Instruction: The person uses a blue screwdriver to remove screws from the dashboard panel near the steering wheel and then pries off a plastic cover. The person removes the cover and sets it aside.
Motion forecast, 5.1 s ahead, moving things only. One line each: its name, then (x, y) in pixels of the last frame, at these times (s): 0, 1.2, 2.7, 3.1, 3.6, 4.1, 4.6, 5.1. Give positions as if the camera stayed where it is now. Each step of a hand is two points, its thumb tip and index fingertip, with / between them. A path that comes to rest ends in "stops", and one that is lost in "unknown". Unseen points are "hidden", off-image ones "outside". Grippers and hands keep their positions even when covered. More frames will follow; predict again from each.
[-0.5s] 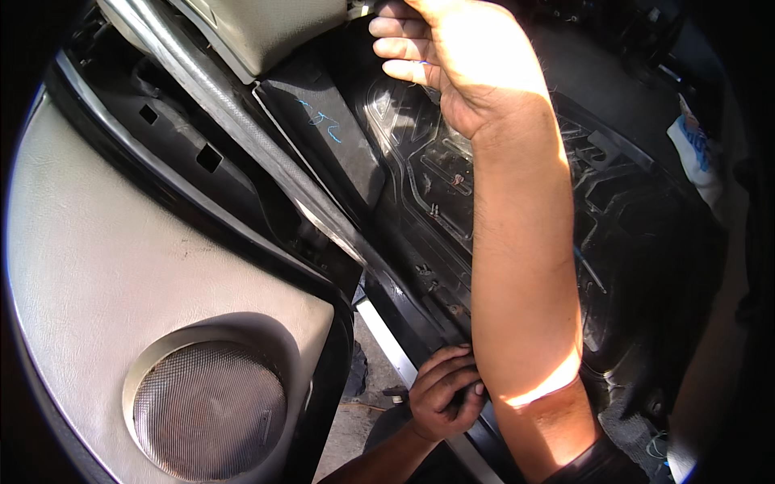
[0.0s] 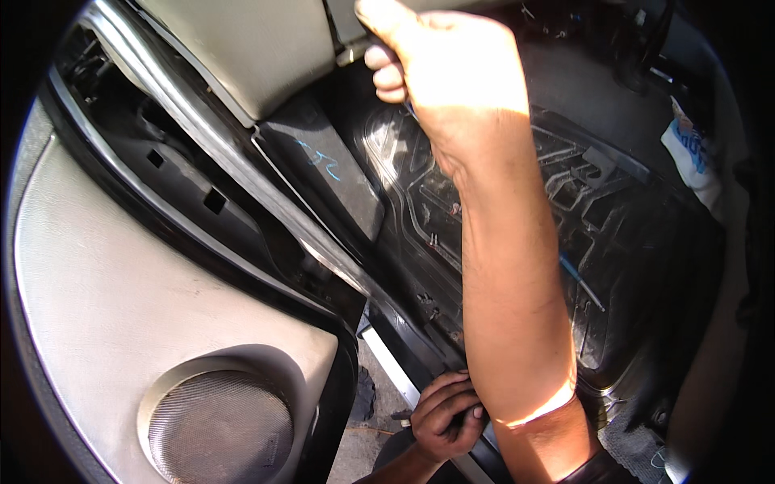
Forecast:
blue screwdriver: (574, 275) (574, 275) (513, 221) (564, 159) (537, 179) (527, 156) (521, 158) (502, 178)
small gray plastic release lever cover: (355, 48) (393, 33) (396, 192) (396, 192) (396, 192) hidden hidden hidden
left hand: (477, 401)/(478, 393) (444, 264)/(442, 256) (450, 298)/(448, 278) (415, 225)/(413, 222) (415, 219)/(420, 212) (418, 154)/(416, 144) (413, 156)/(412, 149) (413, 128)/(416, 125)
right hand: (362, 18)/(366, 32) (386, 32)/(410, 48) (515, 232)/(527, 222) (543, 162)/(557, 149) (552, 152)/(565, 132) (549, 147)/(568, 146) (543, 147)/(562, 145) (518, 198)/(513, 190)

